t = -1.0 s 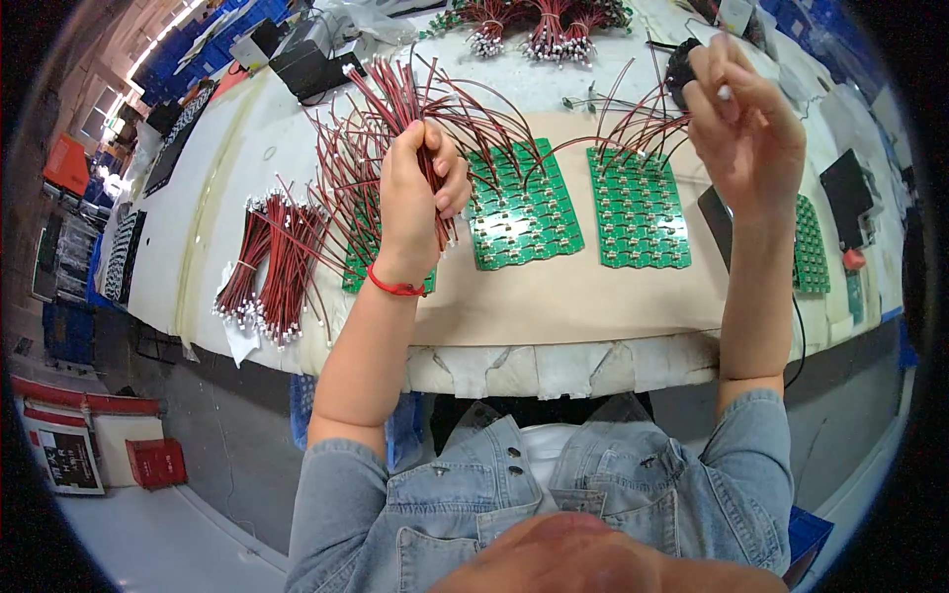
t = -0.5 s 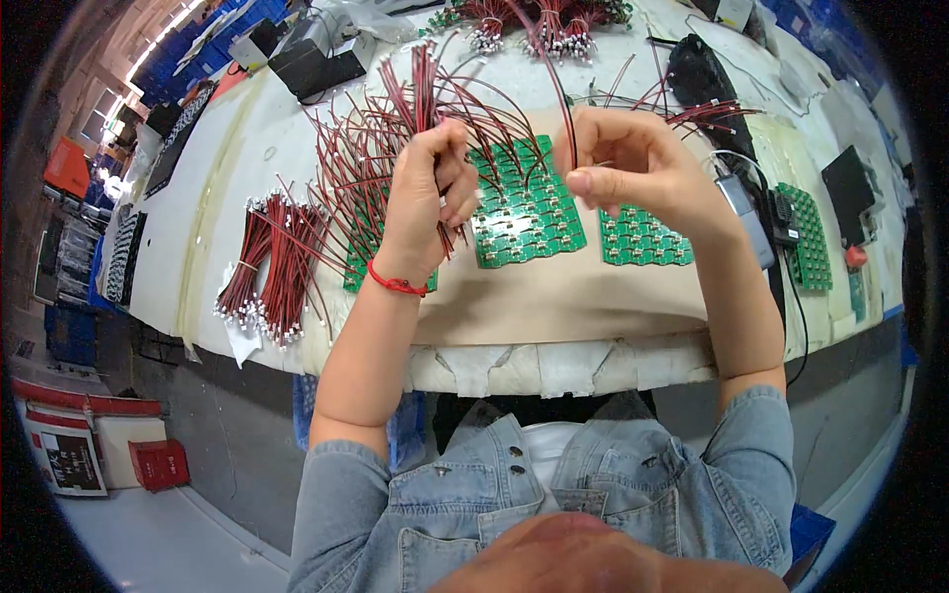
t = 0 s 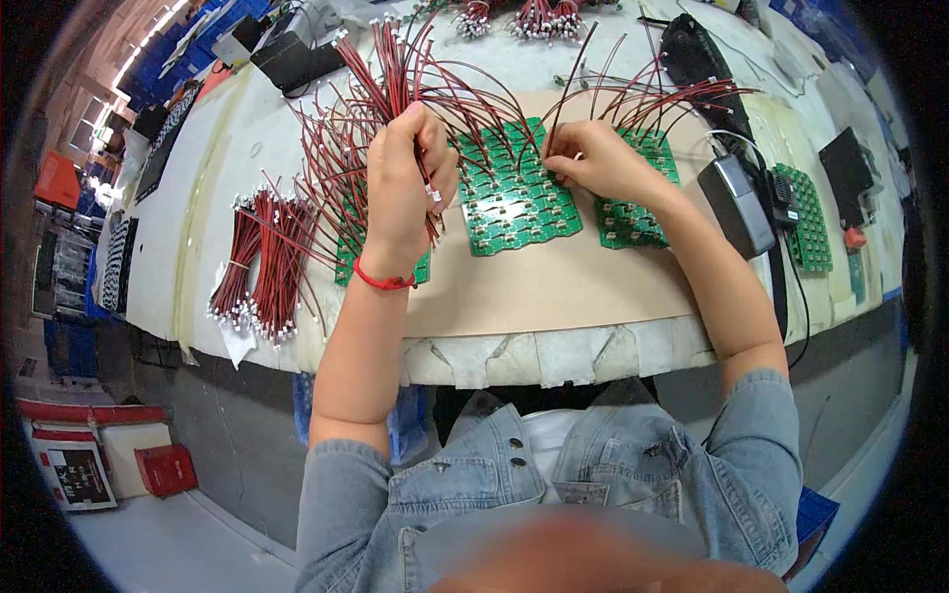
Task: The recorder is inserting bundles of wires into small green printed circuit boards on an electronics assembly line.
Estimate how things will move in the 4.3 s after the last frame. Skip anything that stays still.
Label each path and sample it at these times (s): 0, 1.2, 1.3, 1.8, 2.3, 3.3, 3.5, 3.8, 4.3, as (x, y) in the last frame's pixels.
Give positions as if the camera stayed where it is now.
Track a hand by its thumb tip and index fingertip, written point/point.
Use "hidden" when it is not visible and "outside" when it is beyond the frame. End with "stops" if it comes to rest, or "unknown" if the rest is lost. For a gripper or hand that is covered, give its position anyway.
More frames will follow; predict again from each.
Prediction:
bundle of red and black wires: (400, 116) (461, 121) (469, 123) (366, 145) (381, 140) (384, 138) (382, 140) (384, 136) (394, 139)
red and black wire with white connectors: hidden hidden (479, 124) (591, 91) (576, 96) (605, 116) (597, 102) stops
left hand: (412, 103)/(423, 145) (489, 124)/(512, 147) (497, 126)/(519, 151) (358, 106)/(394, 123) (382, 106)/(412, 120) (386, 104)/(415, 121) (388, 106)/(414, 121) (391, 106)/(417, 122) (397, 103)/(422, 127)
right hand: (549, 161)/(552, 158) (526, 182)/(536, 194) (520, 190)/(525, 207) (555, 155)/(556, 157) (550, 177)/(553, 172) (569, 166)/(565, 160) (561, 158)/(560, 153) (560, 163)/(554, 154) (559, 161)/(551, 156)

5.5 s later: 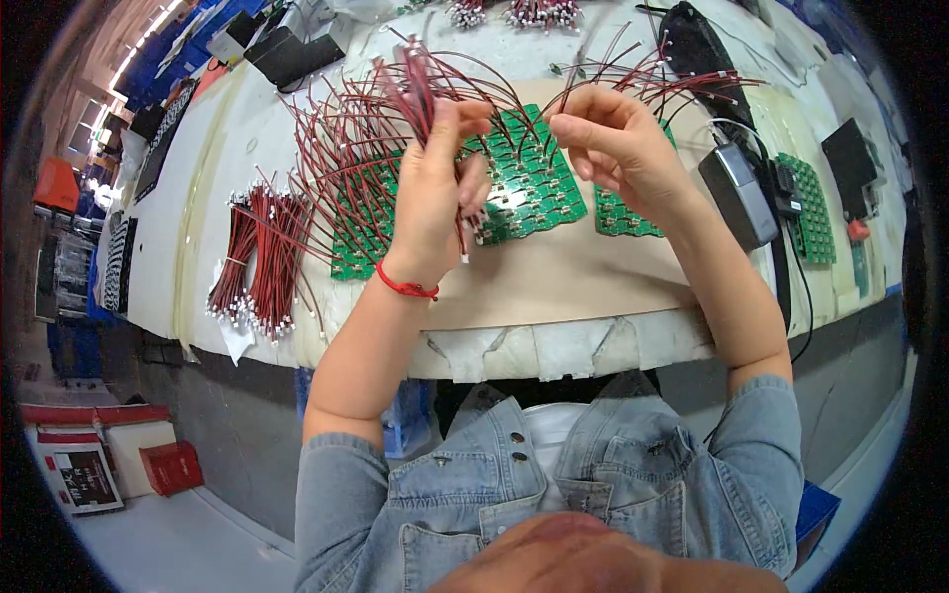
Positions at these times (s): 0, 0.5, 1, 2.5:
bundle of red and black wires: (427, 126) (407, 131) stops
red and black wire with white connectors: (578, 82) (578, 119) (566, 92) (566, 104)
left hand: (443, 102)/(491, 115) (414, 103)/(452, 116) (415, 110)/(436, 128) (420, 107)/(459, 134)
right hand: (559, 124)/(551, 125) (533, 168)/(529, 161) (533, 171)/(529, 167) (509, 207)/(500, 231)

